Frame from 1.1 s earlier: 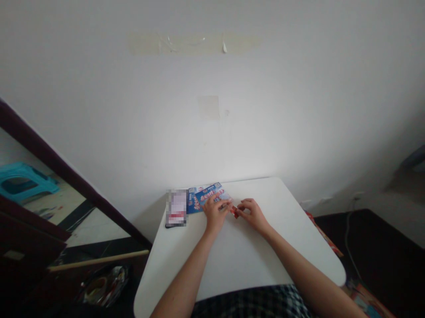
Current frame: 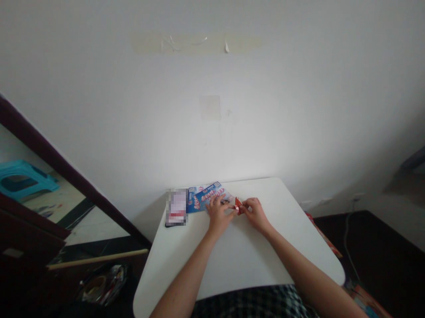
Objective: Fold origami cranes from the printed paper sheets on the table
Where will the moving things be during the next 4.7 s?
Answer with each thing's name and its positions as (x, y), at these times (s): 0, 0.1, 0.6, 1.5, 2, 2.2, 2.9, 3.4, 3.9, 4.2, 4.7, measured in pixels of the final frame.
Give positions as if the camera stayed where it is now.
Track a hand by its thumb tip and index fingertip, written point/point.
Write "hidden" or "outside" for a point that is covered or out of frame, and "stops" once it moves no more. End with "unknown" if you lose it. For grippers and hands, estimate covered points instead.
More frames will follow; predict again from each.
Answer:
right hand: (239, 206)/(239, 211) (239, 206)/(239, 210) (240, 208)/(239, 207) (240, 209)/(238, 204) (240, 209)/(239, 204) (240, 209)/(238, 204) (241, 209)/(238, 210) (242, 214)/(238, 214) stops

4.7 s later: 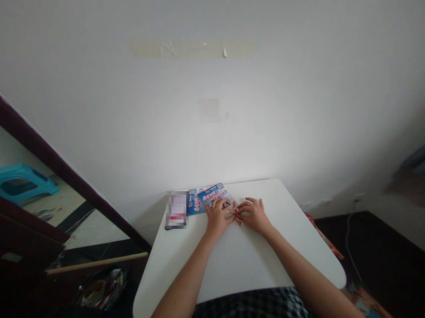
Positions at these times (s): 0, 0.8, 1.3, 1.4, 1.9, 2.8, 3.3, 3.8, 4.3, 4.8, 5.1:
left hand: (233, 217)/(235, 214) (234, 217)/(234, 216) (234, 217)/(236, 215) (235, 218)/(237, 215) (234, 218)/(235, 216) (234, 218)/(234, 216) (233, 217)/(231, 206) (233, 216)/(233, 215) stops

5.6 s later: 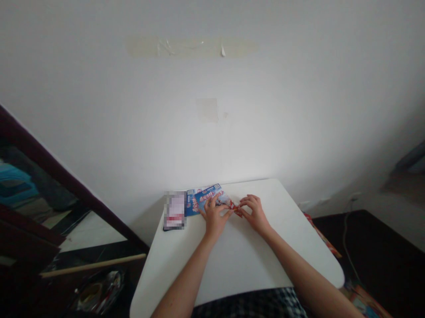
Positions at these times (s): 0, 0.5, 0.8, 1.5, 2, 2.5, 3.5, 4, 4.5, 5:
right hand: (239, 208)/(239, 207) (241, 210)/(242, 210) (239, 212)/(239, 214) (239, 211)/(237, 209) (239, 211)/(237, 207) (239, 212)/(238, 207) (241, 212)/(239, 213) (243, 214)/(238, 216) (241, 215)/(237, 218) (242, 218)/(238, 218)

